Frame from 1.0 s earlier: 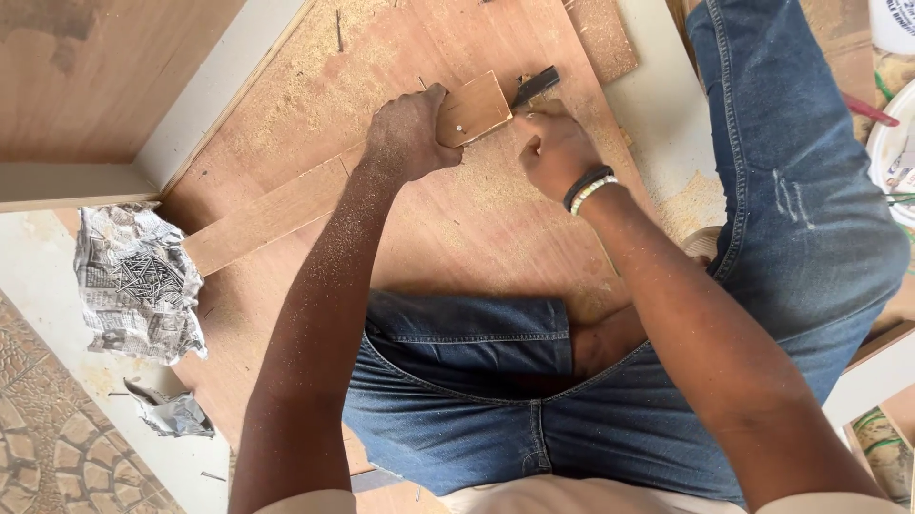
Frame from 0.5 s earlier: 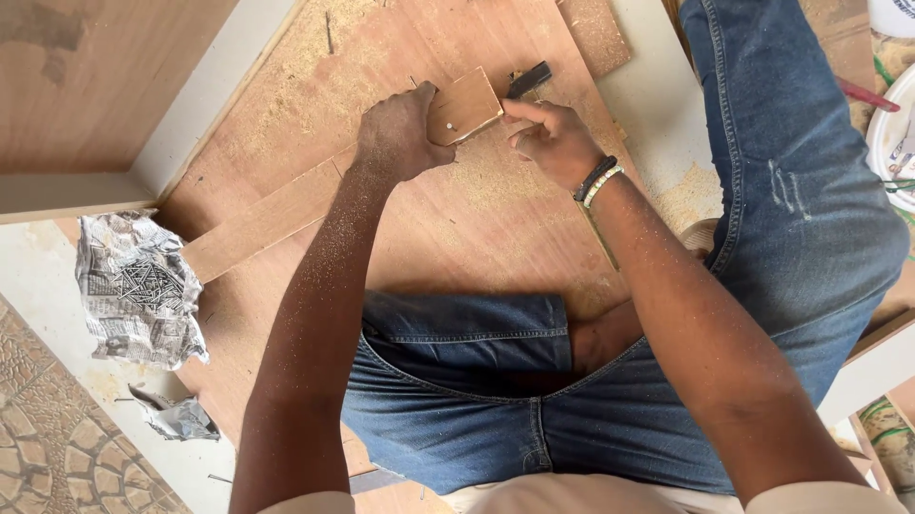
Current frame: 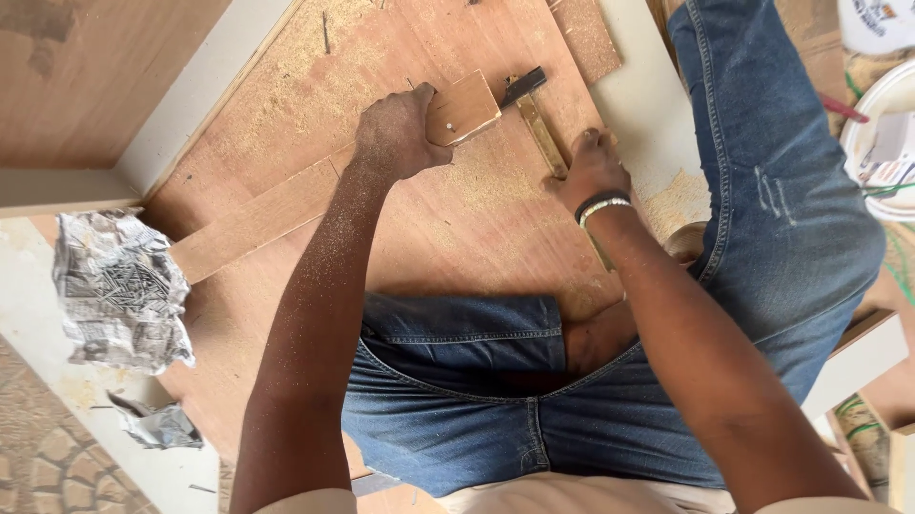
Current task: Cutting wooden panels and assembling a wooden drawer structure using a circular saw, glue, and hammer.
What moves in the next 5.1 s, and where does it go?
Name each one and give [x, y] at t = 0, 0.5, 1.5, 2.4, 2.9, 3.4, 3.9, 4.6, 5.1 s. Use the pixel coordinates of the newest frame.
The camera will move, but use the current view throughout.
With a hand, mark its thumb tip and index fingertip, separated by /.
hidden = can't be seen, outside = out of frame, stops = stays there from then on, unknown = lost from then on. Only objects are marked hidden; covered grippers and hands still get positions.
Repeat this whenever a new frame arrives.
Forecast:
hammer with wooden handle: [549, 148] [566, 144] [488, 174] [508, 155] [518, 126] [545, 110] [558, 95] [518, 141] [521, 95]
left hand: [442, 159]/[424, 106] [434, 154]/[413, 108] [429, 145]/[410, 97] [429, 141]/[411, 94] [426, 142]/[409, 97] [425, 138]/[408, 93] [427, 145]/[409, 92] [427, 141]/[407, 92] [432, 145]/[413, 97]
right hand: [547, 171]/[592, 123] [557, 200]/[563, 189] [511, 218]/[523, 195] [529, 210]/[534, 206] [544, 187]/[539, 194] [561, 146]/[547, 168] [551, 134]/[549, 151] [537, 197]/[534, 172] [516, 206]/[519, 168]

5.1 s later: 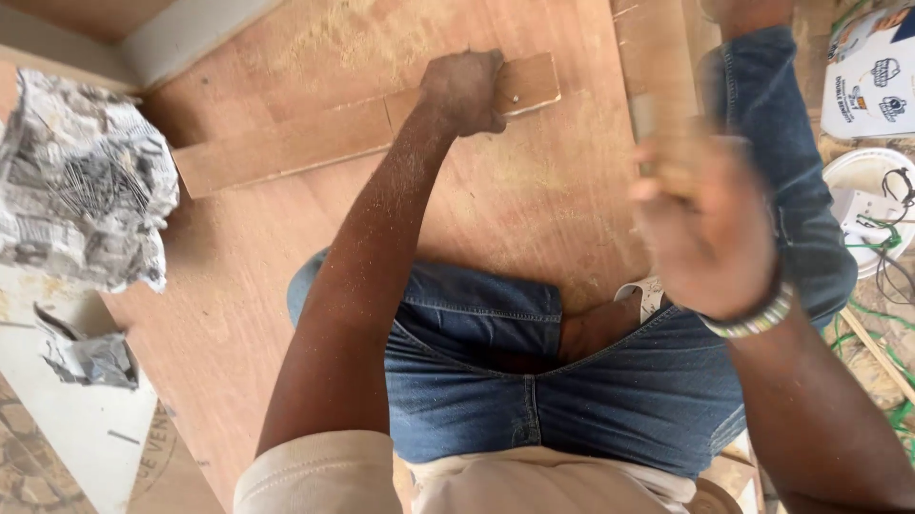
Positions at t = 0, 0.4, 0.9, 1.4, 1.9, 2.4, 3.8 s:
hammer with wooden handle: [672, 86] [665, 82] [746, 97] [742, 122] [570, 165] [556, 161] [592, 111]
right hand: [635, 183]/[637, 153] [640, 173]/[649, 150] [647, 187]/[652, 161] [639, 201]/[632, 195] [604, 210]/[612, 189] [571, 204]/[585, 184] [583, 184]/[594, 176]

